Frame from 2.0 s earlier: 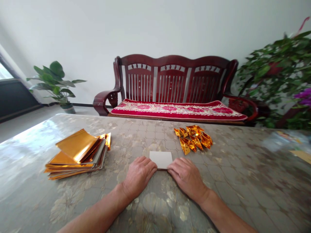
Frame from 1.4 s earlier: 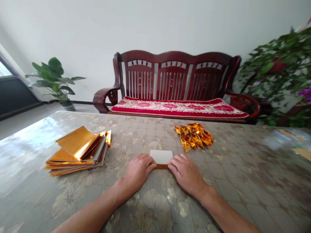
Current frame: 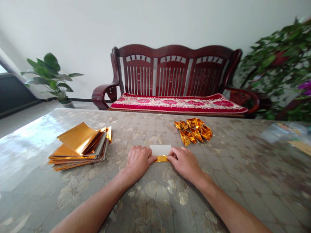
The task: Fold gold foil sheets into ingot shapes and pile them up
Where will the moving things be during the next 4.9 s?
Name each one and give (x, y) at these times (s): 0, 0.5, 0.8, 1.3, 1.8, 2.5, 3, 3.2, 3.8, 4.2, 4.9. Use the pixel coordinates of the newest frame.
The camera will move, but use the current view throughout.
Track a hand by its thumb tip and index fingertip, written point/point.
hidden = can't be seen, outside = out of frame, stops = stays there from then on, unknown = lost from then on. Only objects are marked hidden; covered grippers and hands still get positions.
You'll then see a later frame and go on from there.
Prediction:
gold foil sheet with white back: (161, 153) (161, 153) (161, 152) (160, 152) (161, 153) (162, 155) (162, 155) (162, 155) (163, 158) (166, 165) (167, 164)
left hand: (156, 156)/(149, 160) (156, 157)/(150, 157) (158, 160)/(159, 162) (155, 168)/(159, 167) (151, 169)/(154, 166) (151, 162)/(151, 165) (156, 160)/(159, 158) (156, 159)/(158, 158) (156, 161)/(155, 165) (159, 171)/(159, 172) (160, 173)/(160, 174)
right hand: (170, 156)/(171, 158) (170, 155)/(172, 157) (170, 154)/(171, 154) (165, 162)/(162, 161) (170, 162)/(168, 162) (171, 164)/(168, 169) (172, 167)/(165, 171) (174, 168)/(166, 172) (177, 159)/(171, 161) (170, 158)/(173, 154) (173, 157)/(172, 147)

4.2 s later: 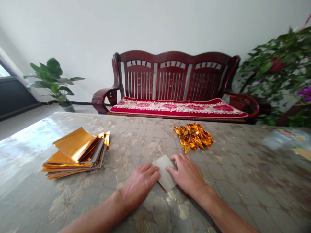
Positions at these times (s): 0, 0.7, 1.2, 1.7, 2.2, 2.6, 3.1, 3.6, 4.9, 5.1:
left hand: (158, 180)/(158, 181) (159, 182)/(159, 183) (161, 183)/(159, 185) (161, 183)/(159, 185) (159, 181)/(161, 181) (159, 182)/(160, 181) (158, 179)/(161, 177) (158, 180)/(162, 177) (158, 173)/(162, 171) (158, 173)/(161, 172)
right hand: (170, 166)/(172, 162) (172, 164)/(171, 154) (171, 165)/(165, 158) (166, 172)/(161, 167) (166, 172)/(161, 169) (172, 175)/(164, 172) (168, 178)/(166, 176) (175, 179)/(163, 178) (173, 179)/(164, 178) (172, 179)/(163, 178)

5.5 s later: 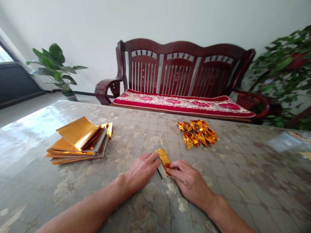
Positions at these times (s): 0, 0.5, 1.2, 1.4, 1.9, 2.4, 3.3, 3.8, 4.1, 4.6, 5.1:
left hand: (158, 167)/(162, 165) (157, 169)/(162, 166) (159, 165)/(161, 165) (159, 169)/(164, 165) (163, 180)/(168, 175) (163, 178)/(170, 172) (164, 176)/(169, 173) (164, 178)/(166, 176) (163, 175)/(161, 176) (160, 175)/(156, 177) (155, 175)/(155, 175)
right hand: (172, 173)/(164, 172) (173, 174)/(165, 172) (173, 174)/(164, 171) (173, 174)/(163, 170) (171, 174)/(162, 166) (178, 169)/(167, 168) (171, 171)/(167, 169) (175, 167)/(167, 159) (173, 169)/(165, 161) (174, 166)/(165, 159) (168, 155)/(169, 159)

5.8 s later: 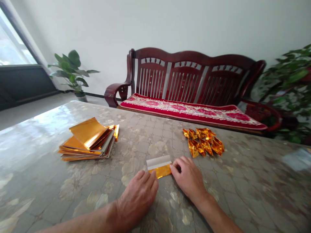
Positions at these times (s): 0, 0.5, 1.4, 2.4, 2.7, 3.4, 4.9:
left hand: (153, 187)/(157, 183) (147, 183)/(157, 178) (150, 185)/(159, 176) (159, 193)/(164, 175) (159, 194)/(163, 175) (150, 188)/(154, 180) (152, 173)/(148, 177)
right hand: (173, 164)/(175, 170) (175, 163)/(175, 169) (175, 164)/(176, 169) (172, 166)/(171, 168) (167, 169)/(171, 168) (176, 167)/(175, 164) (163, 174)/(159, 173)

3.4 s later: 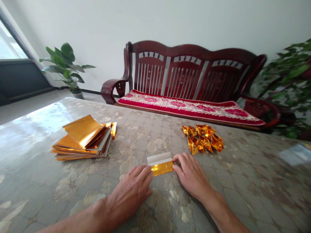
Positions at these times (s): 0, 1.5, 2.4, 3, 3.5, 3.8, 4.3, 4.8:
left hand: (149, 187)/(154, 179) (151, 172)/(147, 176) (153, 171)/(149, 175) (148, 170)/(147, 175) (147, 169)/(148, 174) (147, 170)/(149, 174) (148, 168)/(147, 174) (148, 167)/(146, 173)
right hand: (175, 165)/(174, 162) (162, 172)/(158, 171) (159, 173)/(158, 172) (160, 169)/(158, 172) (161, 170)/(160, 176) (162, 168)/(163, 175) (163, 167)/(163, 173) (163, 167)/(162, 172)

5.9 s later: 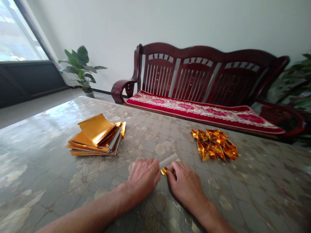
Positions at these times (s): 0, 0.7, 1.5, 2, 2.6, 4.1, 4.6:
gold foil sheet with white back: (165, 165) (166, 165) (167, 167) (169, 166) (171, 171) (170, 178) (170, 179)
left hand: (157, 169)/(155, 172) (160, 176)/(160, 177) (159, 186)/(160, 187) (165, 183)/(167, 183) (164, 188)/(170, 190) (171, 186)/(174, 182) (169, 185)/(173, 178)
right hand: (171, 170)/(171, 175) (170, 170)/(170, 173) (175, 172)/(173, 173) (177, 171)/(175, 171) (184, 165)/(181, 163) (176, 166)/(175, 159) (175, 168)/(174, 170)

